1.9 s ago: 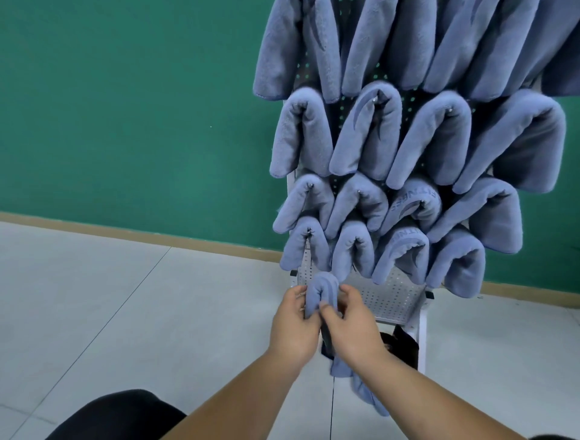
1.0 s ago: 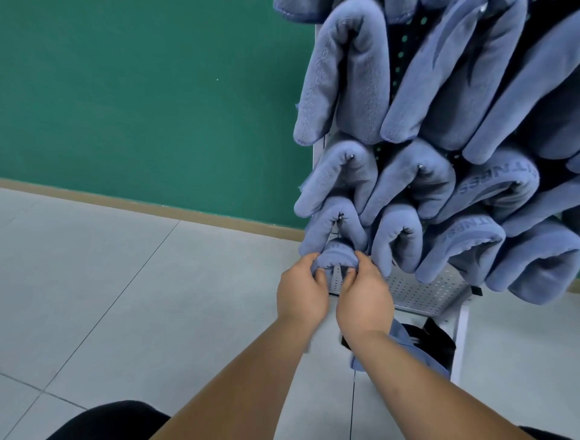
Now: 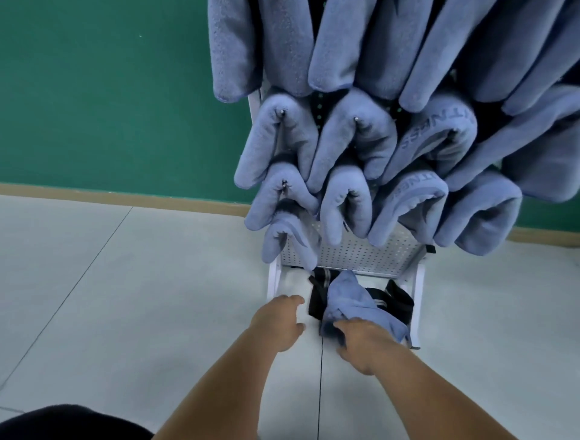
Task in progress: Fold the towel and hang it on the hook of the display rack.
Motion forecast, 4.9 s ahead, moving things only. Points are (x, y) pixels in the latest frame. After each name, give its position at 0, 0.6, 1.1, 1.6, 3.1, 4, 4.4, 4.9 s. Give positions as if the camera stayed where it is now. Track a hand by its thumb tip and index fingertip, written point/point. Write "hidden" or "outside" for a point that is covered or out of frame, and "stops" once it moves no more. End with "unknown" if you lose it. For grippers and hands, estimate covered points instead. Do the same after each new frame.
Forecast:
blue towel: (358, 307) (358, 307) (372, 320) (393, 338) (525, 297) (446, 343) (468, 295) (468, 311)
left hand: (304, 321)/(302, 295) (340, 340)/(338, 310) (345, 305)/(361, 304) (373, 273)/(386, 266) (332, 256)/(340, 264) (422, 273)/(414, 269) (360, 263)/(364, 271) (364, 247)/(355, 250)
right hand: (338, 344)/(336, 327) (389, 366)/(380, 337) (384, 330)/(385, 301) (417, 274)/(419, 285) (578, 214)/outside (509, 249)/(517, 262) (569, 219)/(571, 236) (556, 234)/(564, 249)

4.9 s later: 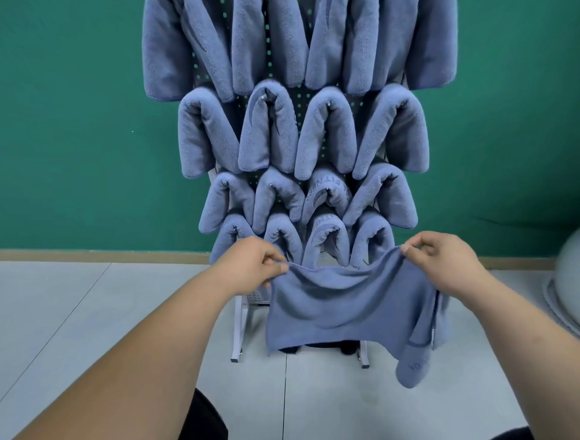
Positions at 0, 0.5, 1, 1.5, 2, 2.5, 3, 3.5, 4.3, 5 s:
blue towel: (358, 304) (331, 329) (334, 287) (332, 329) (325, 324) (329, 319) (319, 327) (322, 308) (321, 271) (330, 273)
left hand: (287, 266)/(282, 269) (330, 266)/(326, 272) (284, 243)/(282, 251) (296, 261)/(297, 248) (329, 262)/(331, 248) (329, 264)/(335, 250) (334, 266)/(335, 253) (299, 234)/(299, 234) (254, 232)/(253, 233) (259, 229)/(260, 229)
right hand: (403, 248)/(408, 256) (343, 267)/(342, 266) (399, 272)/(390, 271) (364, 265)/(358, 266) (344, 270)/(346, 272) (340, 268)/(353, 270) (341, 273)/(348, 274) (354, 283)/(361, 278) (397, 237)/(397, 240) (410, 235)/(414, 234)

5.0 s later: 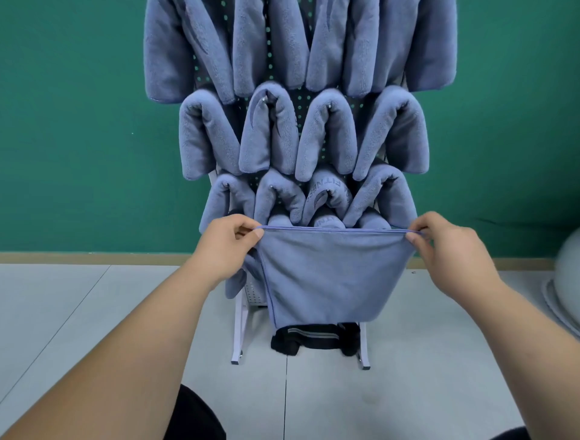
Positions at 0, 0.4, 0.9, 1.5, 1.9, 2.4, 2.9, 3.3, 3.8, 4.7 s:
blue towel: (331, 275) (331, 251) (333, 293) (330, 319) (334, 310) (343, 311) (322, 294) (332, 322) (332, 309) (316, 278)
left hand: (260, 230)/(261, 231) (247, 201)/(256, 206) (294, 234)/(293, 240) (325, 260)/(326, 260) (316, 262)/(332, 259) (289, 262)/(297, 253) (300, 267)/(294, 260) (304, 275)/(291, 271) (330, 281)/(332, 260) (273, 218)/(277, 209)
right hand: (411, 236)/(415, 235) (426, 205)/(419, 214) (373, 232)/(372, 240) (336, 262)/(331, 254) (328, 270)/(333, 257) (360, 256)/(357, 256) (364, 272)/(365, 275) (367, 271)/(369, 273) (330, 275)/(327, 274) (359, 307)/(372, 301)

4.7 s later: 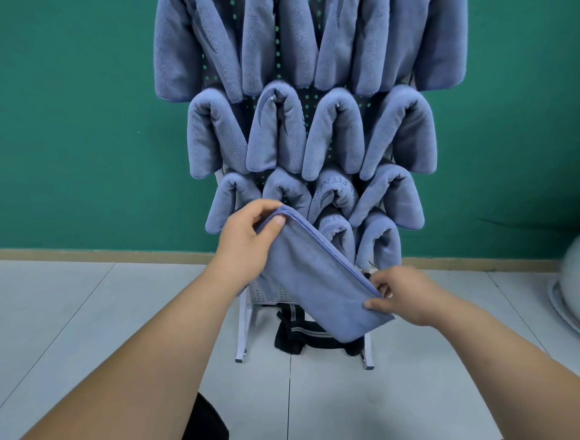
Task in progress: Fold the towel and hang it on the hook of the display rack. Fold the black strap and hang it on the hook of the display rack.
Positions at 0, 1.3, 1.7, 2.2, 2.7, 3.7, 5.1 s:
blue towel: (322, 277) (341, 266) (346, 268) (344, 247) (343, 280) (311, 307) (291, 266)
left hand: (280, 217)/(284, 208) (262, 242)/(266, 225) (282, 266)/(290, 253) (276, 226)/(273, 234) (282, 259)/(269, 268) (304, 317)/(307, 304) (276, 274)/(284, 265)
right hand: (365, 306)/(378, 301) (409, 245)/(404, 233) (404, 275)/(396, 252) (405, 241)/(402, 238) (394, 273)/(407, 279) (325, 307)/(321, 315) (306, 267)/(300, 266)

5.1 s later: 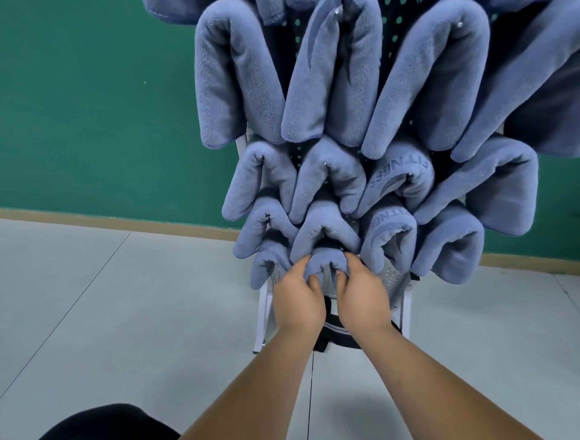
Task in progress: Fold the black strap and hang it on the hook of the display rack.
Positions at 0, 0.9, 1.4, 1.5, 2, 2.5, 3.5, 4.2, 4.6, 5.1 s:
black strap with gray stripes: (337, 332) (337, 332) (337, 332) (337, 332) (364, 335) (390, 331) (427, 330) (408, 308) (423, 325) (411, 316)
left hand: (308, 273)/(318, 262) (318, 366)/(315, 334) (327, 358)/(327, 328) (330, 356)/(327, 328) (352, 333)/(353, 315) (383, 312)/(379, 306) (447, 305)/(445, 311) (409, 298)/(410, 274) (425, 287)/(423, 291) (415, 294)/(413, 289)
right hand: (345, 267)/(337, 265) (356, 368)/(353, 337) (378, 366)/(372, 335) (379, 361)/(373, 332) (392, 347)/(386, 344) (414, 341)/(413, 337) (470, 298)/(466, 283) (459, 301)/(449, 281) (450, 300)/(447, 291) (454, 308)/(458, 288)

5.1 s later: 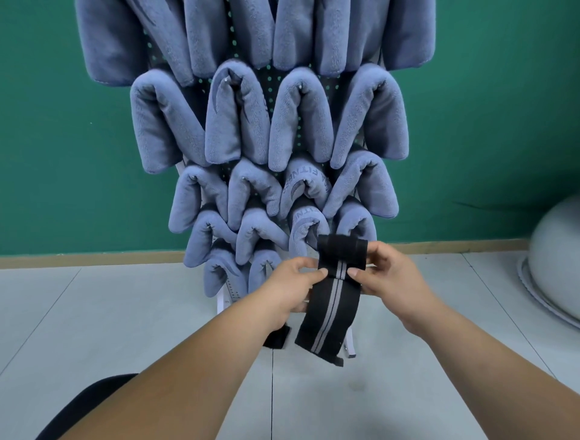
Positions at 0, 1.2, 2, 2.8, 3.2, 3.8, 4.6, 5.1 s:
black strap with gray stripes: (334, 292) (341, 272) (327, 294) (321, 270) (336, 253) (317, 258) (314, 266) (314, 266)
left hand: (325, 269)/(327, 267) (316, 251)/(329, 272) (320, 283)/(322, 272) (302, 277)/(304, 256) (303, 277)/(300, 250) (304, 277)/(300, 250) (295, 311)/(290, 295) (285, 340)/(275, 324)
right hand: (351, 273)/(351, 258) (356, 269)/(353, 257) (341, 279)/(338, 274) (324, 269)/(326, 256) (341, 253)/(345, 245) (319, 256)/(324, 255) (310, 279)/(323, 269) (311, 353)/(314, 327)

